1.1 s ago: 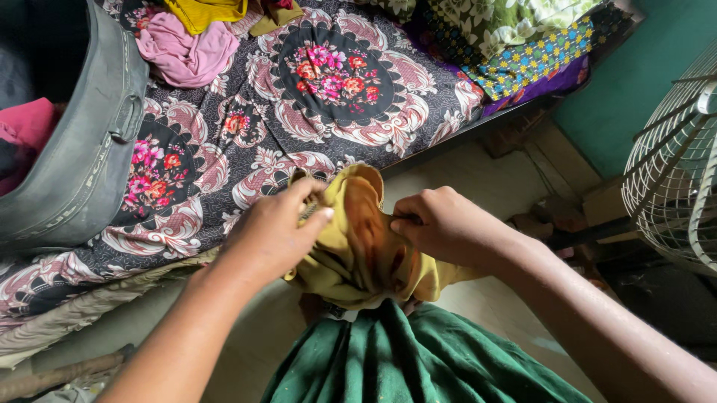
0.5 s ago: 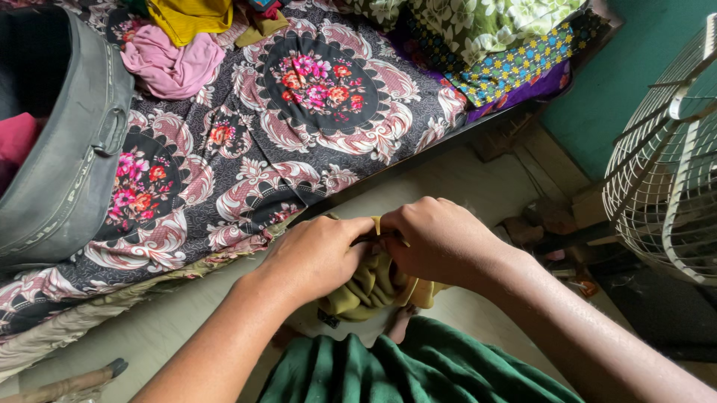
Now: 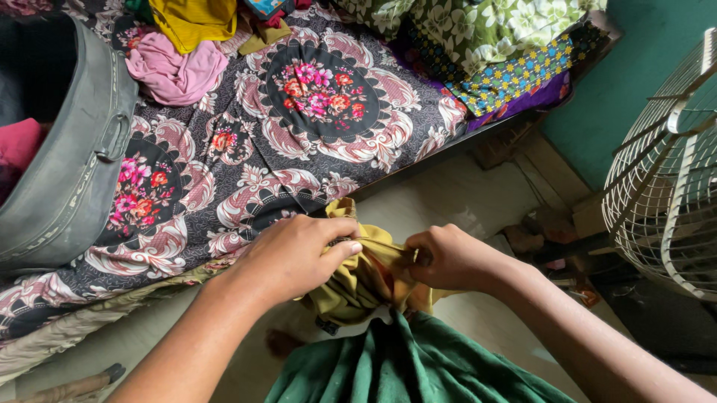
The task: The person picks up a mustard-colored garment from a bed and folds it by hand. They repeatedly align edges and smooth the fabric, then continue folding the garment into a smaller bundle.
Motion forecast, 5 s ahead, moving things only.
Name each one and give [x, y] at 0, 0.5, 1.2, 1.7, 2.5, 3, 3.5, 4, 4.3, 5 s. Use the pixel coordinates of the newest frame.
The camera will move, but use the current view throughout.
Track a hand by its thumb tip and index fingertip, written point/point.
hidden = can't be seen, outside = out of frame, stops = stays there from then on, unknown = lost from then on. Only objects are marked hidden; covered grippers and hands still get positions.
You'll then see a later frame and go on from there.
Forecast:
mustard-colored garment: [364, 274] [362, 272] [363, 252] [357, 249] [329, 264] [324, 260] [329, 257] [334, 251] [330, 245] [325, 255]
left hand: [356, 248]/[355, 235] [348, 227]/[344, 219] [318, 186]/[314, 192] [343, 189]/[324, 190] [350, 220]/[354, 212] [341, 224]/[348, 213] [322, 197]/[326, 195] [305, 188]/[302, 187] [297, 176]/[290, 180] [337, 204]/[325, 206]
right hand: [412, 271]/[409, 262] [425, 270]/[418, 257] [429, 231]/[432, 225] [397, 220]/[399, 217] [363, 230]/[368, 226] [375, 260]/[378, 252] [392, 257]/[398, 246] [388, 236]/[398, 238] [376, 229]/[383, 233] [350, 219]/[359, 222]

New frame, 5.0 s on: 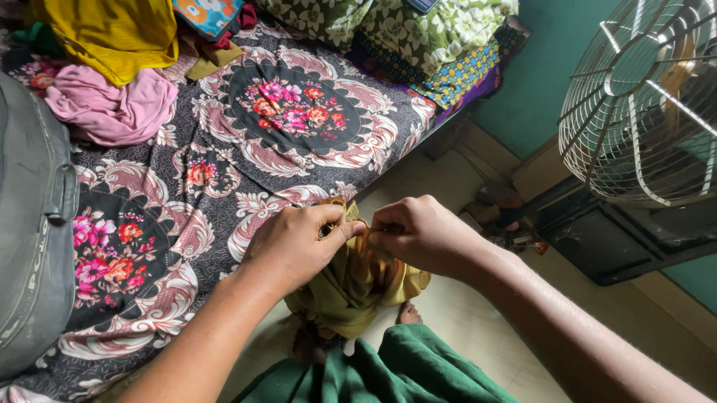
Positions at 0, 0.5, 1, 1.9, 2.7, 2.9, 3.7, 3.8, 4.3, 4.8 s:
mustard-colored garment: [353, 280] [357, 288] [349, 290] [346, 277] [354, 268] [354, 262] [395, 286] [395, 288] [386, 273] [373, 269]
left hand: [358, 226]/[340, 230] [368, 240]/[379, 216] [366, 246]/[365, 240] [332, 208]/[327, 209] [318, 205]/[306, 208] [305, 196]/[297, 205] [385, 245]/[382, 215] [382, 242]/[380, 220] [382, 225]/[375, 216] [353, 222]/[346, 217]
right hand: [374, 239]/[380, 240] [370, 243]/[377, 236] [384, 264]/[386, 258] [399, 263]/[402, 256] [409, 246]/[409, 246] [411, 237]/[414, 241] [407, 240]/[399, 227] [407, 242]/[400, 230] [414, 242]/[404, 234] [409, 246]/[408, 244]

